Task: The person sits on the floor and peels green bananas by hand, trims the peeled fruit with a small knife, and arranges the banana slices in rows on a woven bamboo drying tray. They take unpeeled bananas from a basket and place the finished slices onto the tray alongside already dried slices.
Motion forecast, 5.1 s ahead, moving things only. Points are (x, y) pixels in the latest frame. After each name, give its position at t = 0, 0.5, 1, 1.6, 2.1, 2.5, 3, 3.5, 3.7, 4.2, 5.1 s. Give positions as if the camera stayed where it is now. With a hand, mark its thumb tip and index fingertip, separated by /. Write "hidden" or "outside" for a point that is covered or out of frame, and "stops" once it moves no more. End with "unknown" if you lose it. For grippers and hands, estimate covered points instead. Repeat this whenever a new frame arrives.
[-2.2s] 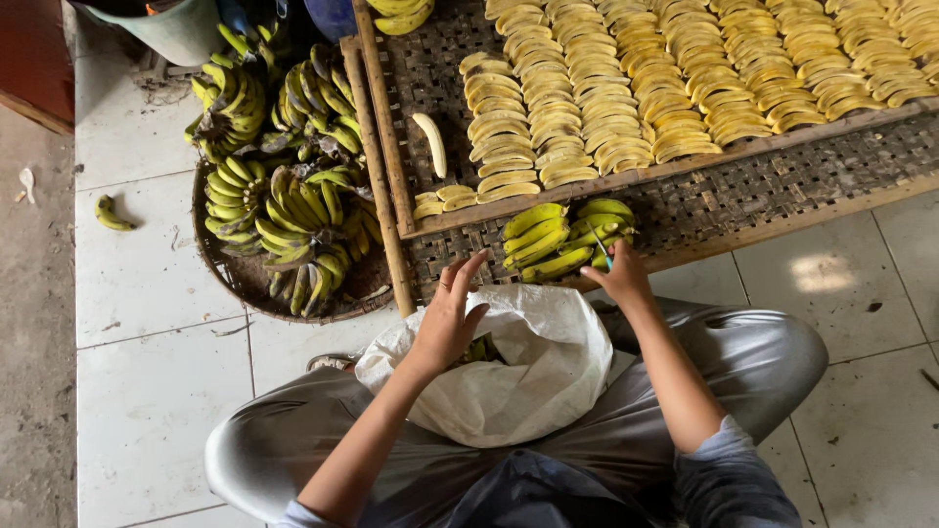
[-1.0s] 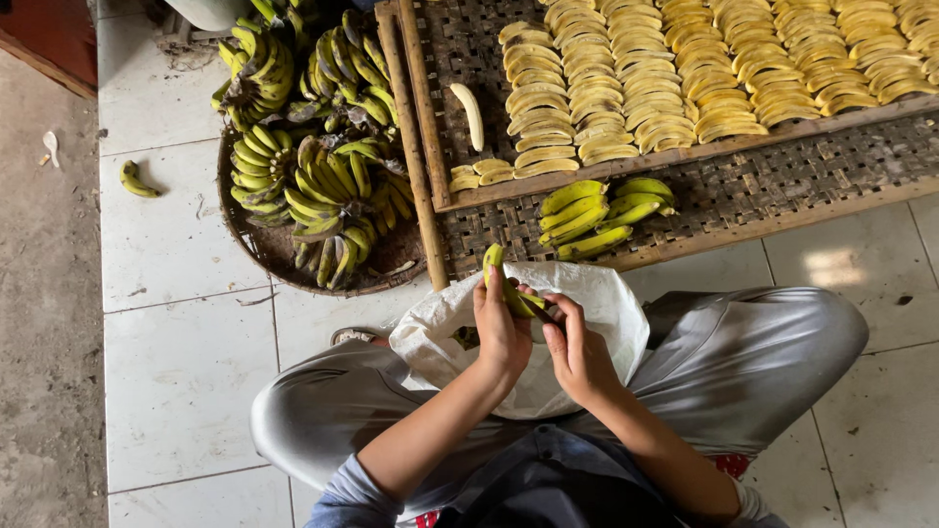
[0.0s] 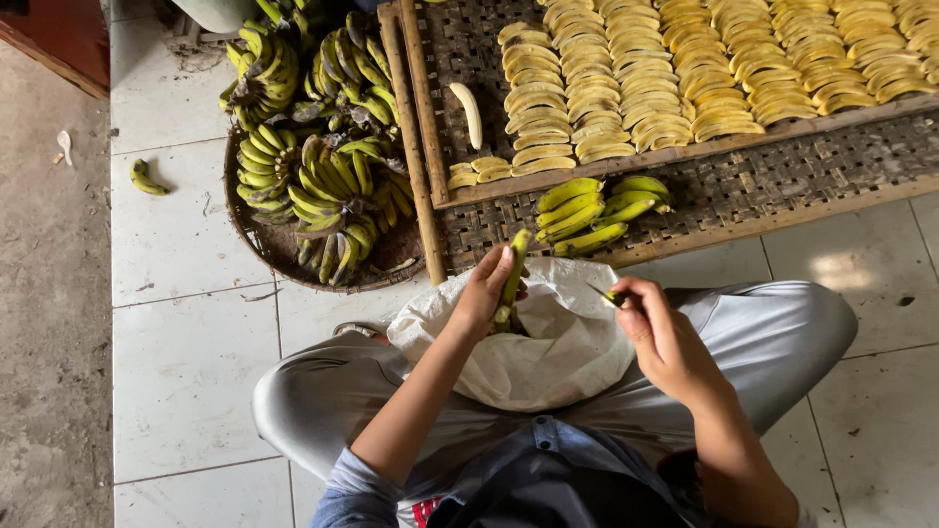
small knife with teal handle: (607, 296) (549, 275) (552, 292) (591, 352) (551, 280) (555, 254) (614, 263) (635, 230) (637, 233) (566, 275) (581, 293)
green banana: (512, 276) (532, 274) (527, 276) (469, 290) (509, 266) (513, 259) (495, 235) (498, 227) stops
green banana: (590, 241) (590, 241) (590, 241) (590, 241) (590, 241) (590, 241) (590, 241) (590, 241) (590, 241) (518, 246) (534, 270)
left hand: (509, 252)/(526, 250) (540, 279)/(532, 252) (541, 282)/(527, 255) (484, 292)/(464, 260) (506, 266)/(520, 261) (525, 254)/(508, 246) (494, 236)/(502, 223) (498, 237)/(484, 219) (537, 260)/(530, 247) (536, 267)/(521, 253) (534, 273)/(549, 252)
right hand: (614, 308)/(611, 287) (559, 286)/(550, 264) (562, 289)/(549, 273) (587, 318)/(578, 324) (534, 268)/(538, 266) (543, 258)/(540, 258) (601, 238)/(588, 253) (594, 220)/(628, 212) (603, 229)/(633, 221) (561, 291)/(569, 265) (591, 282)/(573, 285)

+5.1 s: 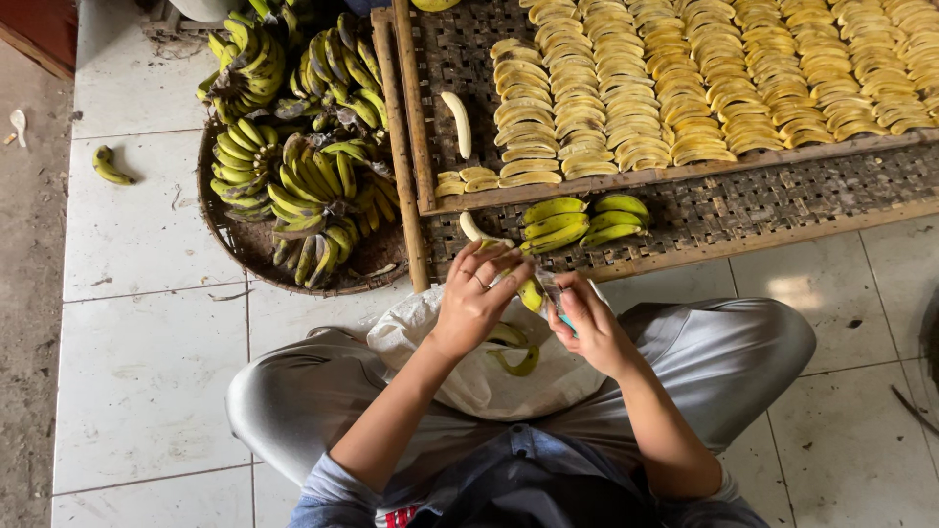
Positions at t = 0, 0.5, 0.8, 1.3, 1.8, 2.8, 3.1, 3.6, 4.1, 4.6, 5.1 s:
small knife with teal handle: (558, 305) (556, 327) (535, 302) (560, 279) (563, 289) (573, 325) (591, 228) (604, 236) (545, 285) (546, 289) (546, 266)
green banana: (516, 282) (469, 259) (489, 272) (511, 269) (527, 280) (465, 248) (461, 252) stops
green banana: (556, 238) (556, 238) (556, 238) (556, 238) (556, 238) (556, 238) (556, 238) (558, 243) (511, 277) (516, 285) (509, 279)
left hand: (513, 284)/(528, 264) (460, 262)/(456, 235) (483, 264)/(495, 254) (527, 276)/(517, 255) (533, 285)/(525, 258) (469, 266)/(461, 234) (492, 264)/(473, 222) (542, 300)/(523, 279) (516, 286)/(506, 262) (511, 293)/(514, 265) (502, 282)/(514, 261)
right hand: (568, 295)/(550, 297) (545, 326)/(551, 332) (512, 300)/(524, 290) (542, 274)/(539, 278) (562, 266)/(552, 280) (554, 329)/(557, 330) (568, 231)/(585, 220) (566, 237)/(592, 232) (544, 292)/(546, 261) (549, 298)/(554, 270) (543, 272)/(551, 266)

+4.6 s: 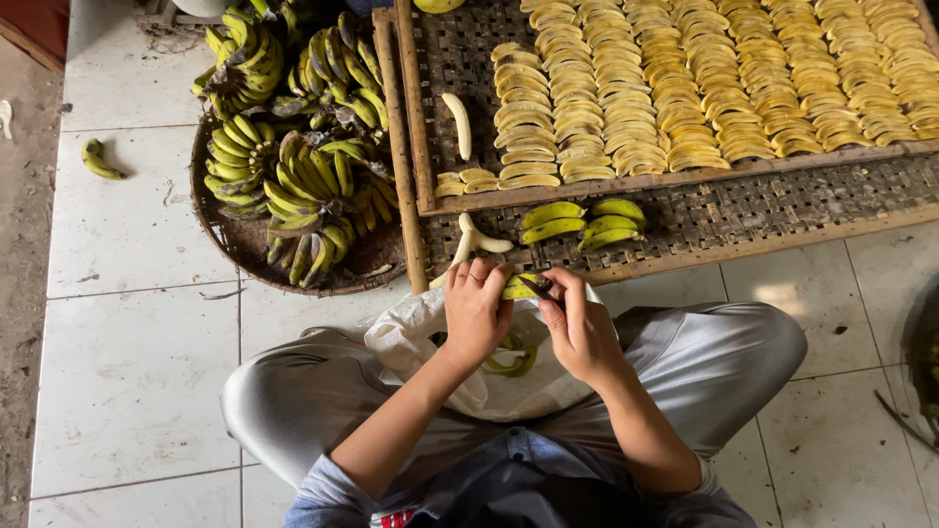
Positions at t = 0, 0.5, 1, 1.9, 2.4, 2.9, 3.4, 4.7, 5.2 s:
small knife with teal handle: (543, 292) (542, 269) (566, 319) (557, 287) (556, 329) (535, 303) (572, 304) (561, 294) (565, 323)
green banana: (516, 286) (509, 280) (496, 302) (504, 288) (470, 279) (504, 278) (476, 289) (470, 239) (470, 239)
green banana: (609, 238) (609, 238) (609, 238) (609, 238) (609, 238) (609, 238) (609, 238) (540, 283) (534, 292)
left hand: (507, 296)/(511, 268) (499, 285)/(511, 263) (513, 302)/(505, 270) (484, 271)/(497, 290) (462, 260)/(477, 251) (490, 271)/(508, 277) (490, 268)/(474, 253) (539, 309)/(520, 281) (519, 292)/(537, 263)
right hand: (545, 300)/(551, 273) (540, 274)/(548, 269) (565, 295)/(559, 325) (533, 273)/(530, 274) (537, 312)/(536, 314) (518, 300)/(516, 303) (554, 291)/(552, 289) (550, 296)/(572, 269) (569, 300)/(556, 294)

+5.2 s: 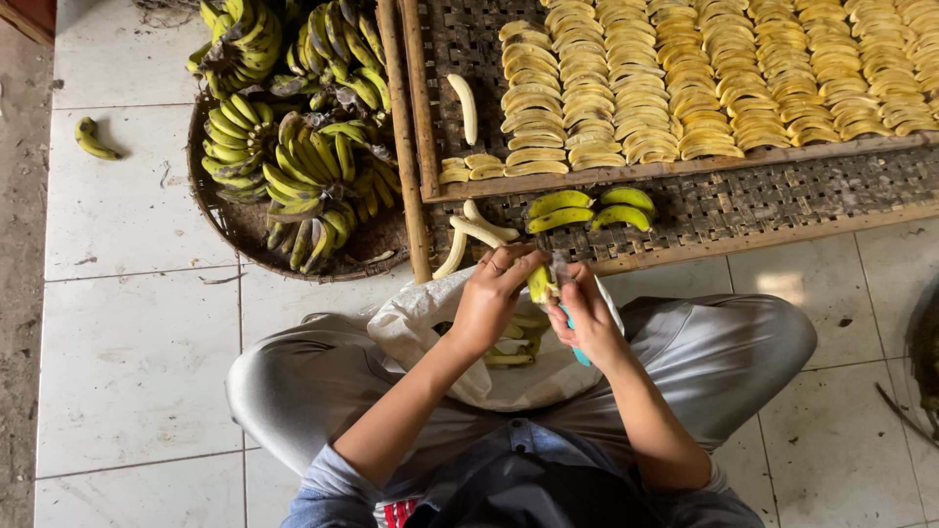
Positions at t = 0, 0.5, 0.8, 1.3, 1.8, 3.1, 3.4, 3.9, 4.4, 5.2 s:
small knife with teal handle: (568, 312) (546, 334) (545, 277) (523, 278) (581, 255) (593, 288) (568, 224) (568, 225) (555, 275) (551, 267)
green banana: (538, 282) (461, 235) (502, 258) (494, 254) (547, 236) (463, 249) (454, 230) stops
green banana: (559, 219) (559, 219) (559, 219) (559, 219) (559, 219) (559, 219) (559, 219) (550, 230) (506, 249) (518, 271)
left hand: (522, 281)/(542, 252) (455, 239)/(457, 218) (497, 257)/(504, 239) (480, 251)/(491, 236) (523, 265)/(497, 215) (467, 238)/(474, 229) (455, 227)/(442, 218) (512, 256)/(507, 244) (522, 263)/(509, 244) (507, 276)/(519, 249)
right hand: (572, 289)/(559, 283) (527, 324)/(530, 312) (525, 271)/(533, 264) (511, 269)/(518, 264) (560, 246)/(561, 246) (572, 284)/(559, 296) (555, 232)/(565, 212) (555, 244)/(573, 222) (544, 280)/(552, 253) (541, 272)/(544, 256)

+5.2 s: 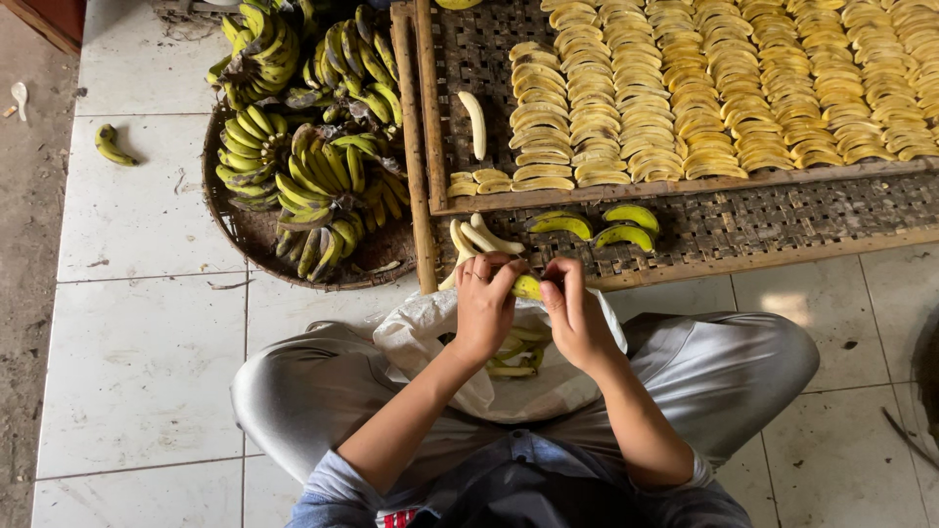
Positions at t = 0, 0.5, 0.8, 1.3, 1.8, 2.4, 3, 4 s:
small knife with teal handle: (555, 282) (572, 373) (560, 305) (529, 292) (522, 274) (591, 268) (563, 219) (531, 271)
green banana: (522, 285) (469, 274) (502, 267) (496, 263) (494, 278) (480, 263) (487, 252) hidden
green banana: (562, 223) (562, 223) (562, 223) (562, 223) (562, 223) (562, 223) (555, 224) (510, 260)
left hand: (511, 289)/(523, 263) (492, 293)/(459, 242) (496, 270)/(504, 252) (488, 272)/(498, 255) (486, 263)/(491, 252) (476, 259)/(479, 247) (482, 250)/(476, 240) (510, 273)/(505, 239)
right hand: (545, 286)/(548, 270) (553, 334)/(551, 343) (534, 306)/(548, 289) (513, 286)/(522, 275) (513, 277)/(515, 282) (570, 279)/(567, 287) (559, 227)/(573, 204) (535, 281)/(540, 248)

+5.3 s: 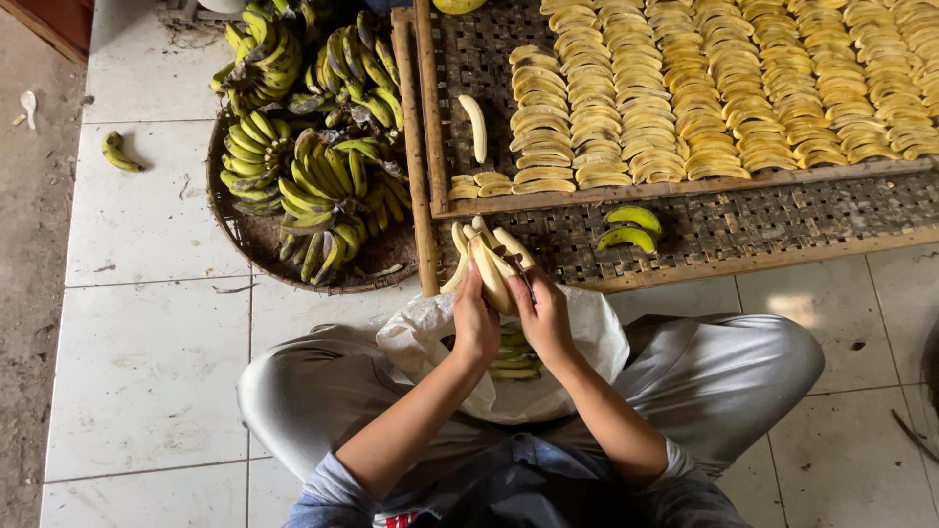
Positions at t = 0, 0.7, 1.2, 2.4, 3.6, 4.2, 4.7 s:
small knife with teal handle: (525, 282) (585, 301) (600, 227) (548, 271) (579, 320) (542, 298) (554, 284)
green banana: (493, 274) (485, 256) (450, 238) hidden hidden hidden hidden
green banana: (627, 236) (627, 236) (615, 241) (531, 258) (503, 294) (506, 274) (509, 270)
left hand: (472, 266)/(488, 250) (482, 253)/(485, 238) (455, 246)/(447, 237) (534, 268)/(532, 238) (528, 299)/(510, 260) (484, 262)/(505, 256) (536, 285)/(501, 243)
right hand: (511, 278)/(512, 265) (578, 290)/(564, 305) (598, 246)/(602, 229) (544, 279)/(553, 247) (585, 283)/(565, 310) (518, 295)/(534, 290) (544, 280)/(545, 279)

